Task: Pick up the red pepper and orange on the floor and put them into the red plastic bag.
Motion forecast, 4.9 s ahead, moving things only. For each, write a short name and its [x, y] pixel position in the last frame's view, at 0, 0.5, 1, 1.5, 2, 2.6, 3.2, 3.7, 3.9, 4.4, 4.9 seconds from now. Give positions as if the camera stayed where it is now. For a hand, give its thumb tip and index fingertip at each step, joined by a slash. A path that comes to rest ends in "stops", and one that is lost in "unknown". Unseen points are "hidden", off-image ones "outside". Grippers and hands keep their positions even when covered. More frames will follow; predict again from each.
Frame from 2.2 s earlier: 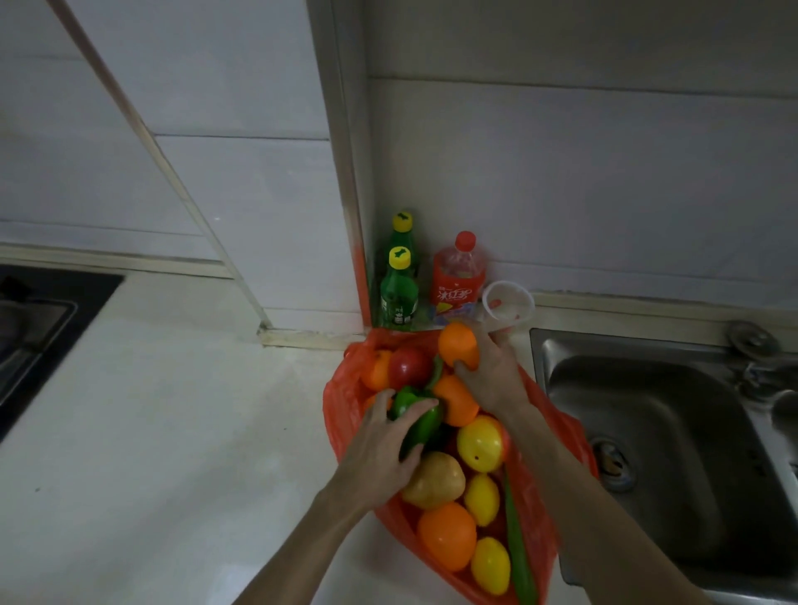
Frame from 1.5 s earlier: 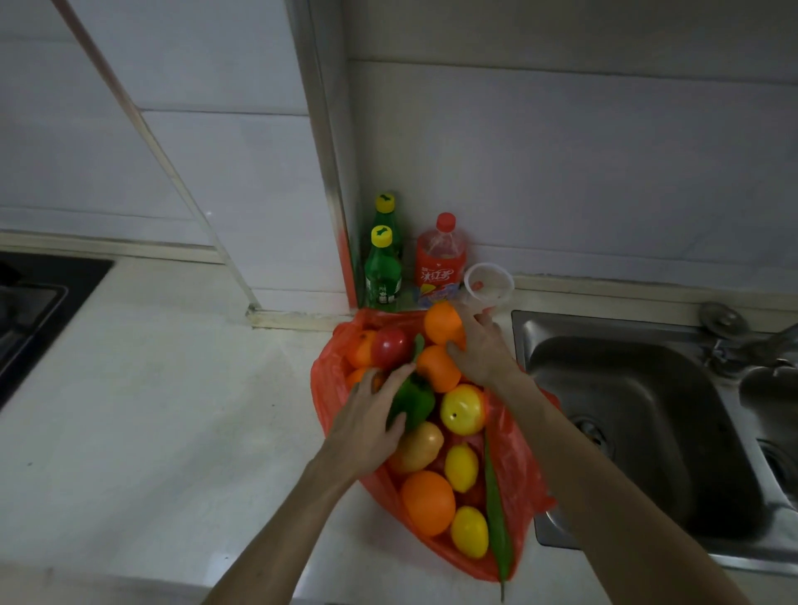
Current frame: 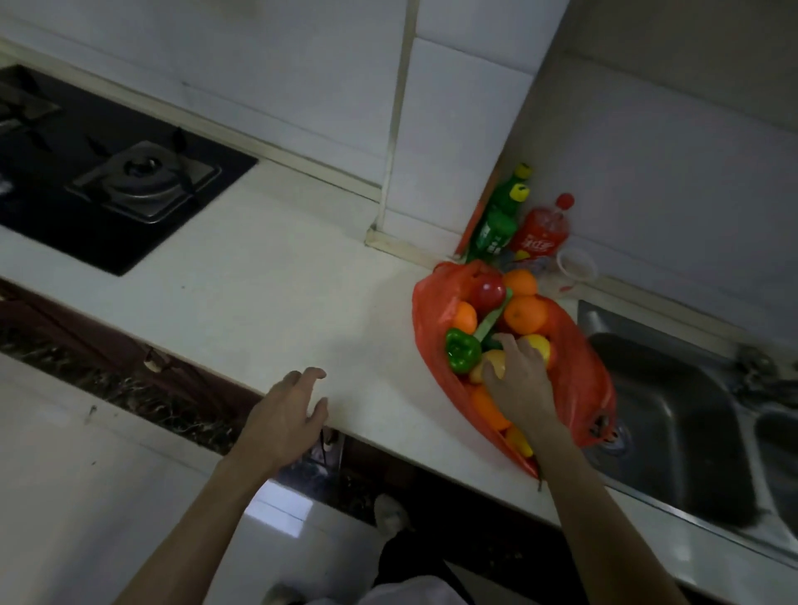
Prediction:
red bell pepper: outside outside outside outside outside outside outside outside outside [358, 432] [503, 345]
orange: outside outside outside outside outside outside outside outside outside [455, 464] [545, 386]
left hand: [325, 396]/[325, 370] [220, 501]/[195, 483] outside outside outside outside outside outside outside [360, 448]/[355, 392] [504, 356]/[506, 313]
right hand: [484, 360]/[496, 341] [332, 376]/[319, 352] outside outside outside outside outside outside outside/[84, 576] [433, 489]/[473, 435] [530, 397]/[568, 362]

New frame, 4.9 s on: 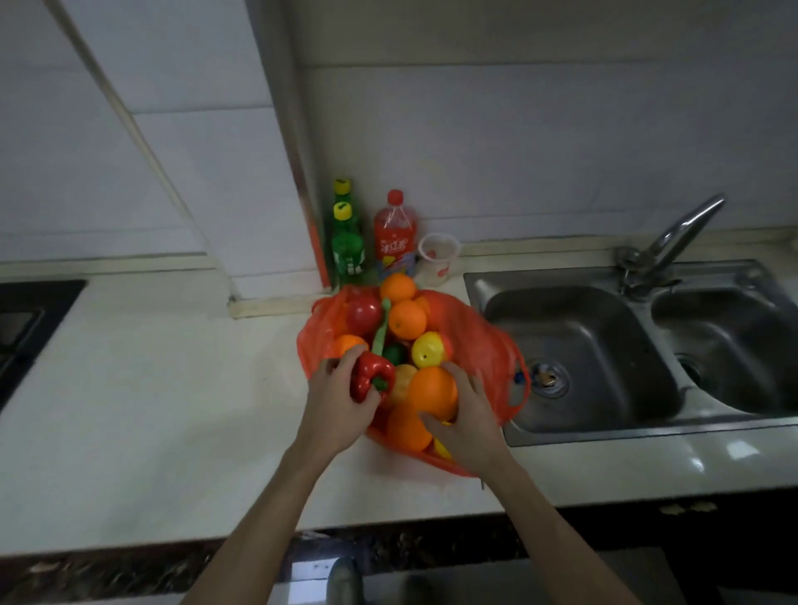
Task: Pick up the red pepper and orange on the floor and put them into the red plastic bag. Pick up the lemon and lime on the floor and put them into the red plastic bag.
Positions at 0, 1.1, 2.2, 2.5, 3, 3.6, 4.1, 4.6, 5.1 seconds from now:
red bell pepper: [372, 377] [381, 345] stops
orange: [433, 393] [426, 368] hidden hidden hidden hidden hidden hidden hidden
left hand: [377, 387]/[363, 342] [326, 365]/[320, 332] outside outside outside outside outside outside outside
right hand: [421, 413]/[443, 359] [411, 367]/[421, 329] outside outside outside outside outside outside outside

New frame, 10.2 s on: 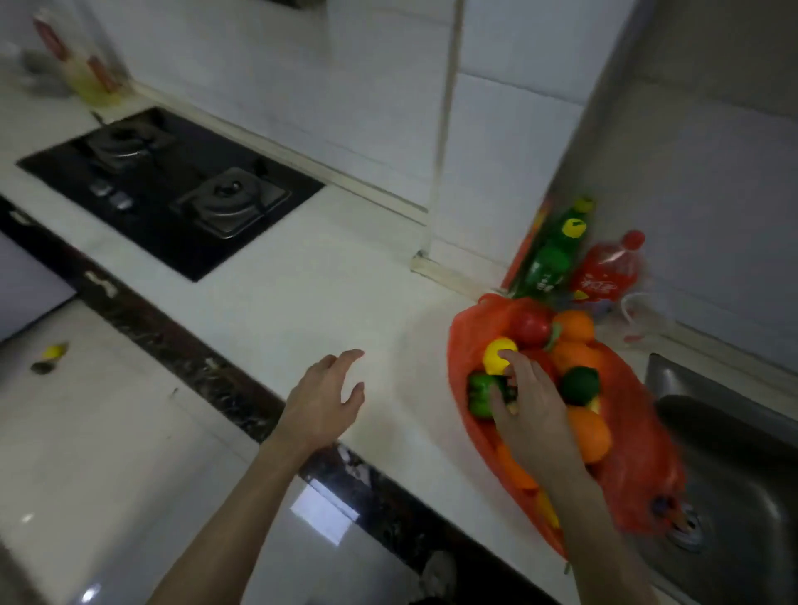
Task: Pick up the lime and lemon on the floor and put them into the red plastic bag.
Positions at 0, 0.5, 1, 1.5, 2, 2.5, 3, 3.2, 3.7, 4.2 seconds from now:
dark green lime: [42, 367] [42, 367] [42, 367] [42, 367] [42, 367] [42, 367] [42, 367] [42, 367] [37, 366] outside
yellow lemon: [54, 352] [54, 352] [54, 352] [54, 352] [54, 352] [54, 352] [54, 352] [54, 352] [51, 351] [6, 316]
left hand: [362, 381]/[362, 347] outside outside outside outside outside outside [16, 356]/[9, 355] [36, 361]/[33, 360] outside
right hand: [491, 387]/[498, 355] [119, 488]/[122, 462] [36, 393]/[45, 384] outside outside outside outside [36, 340]/[37, 337] [44, 351]/[47, 349] outside/[0, 312]

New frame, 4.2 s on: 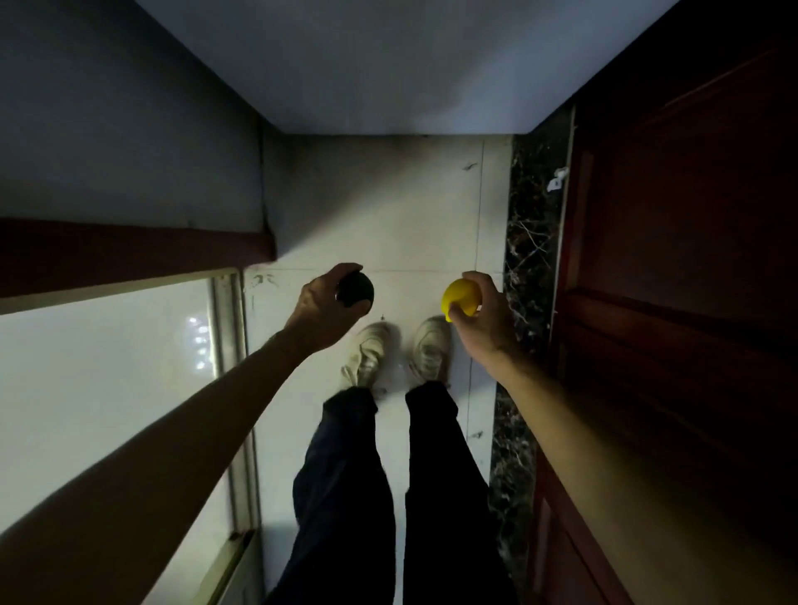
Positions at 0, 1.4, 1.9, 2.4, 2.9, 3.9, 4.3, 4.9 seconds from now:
dark green lime: [354, 289] outside outside outside outside outside outside outside
yellow lemon: [460, 299] outside outside outside outside outside outside outside
left hand: [365, 306]/[360, 271] outside outside outside outside outside outside outside

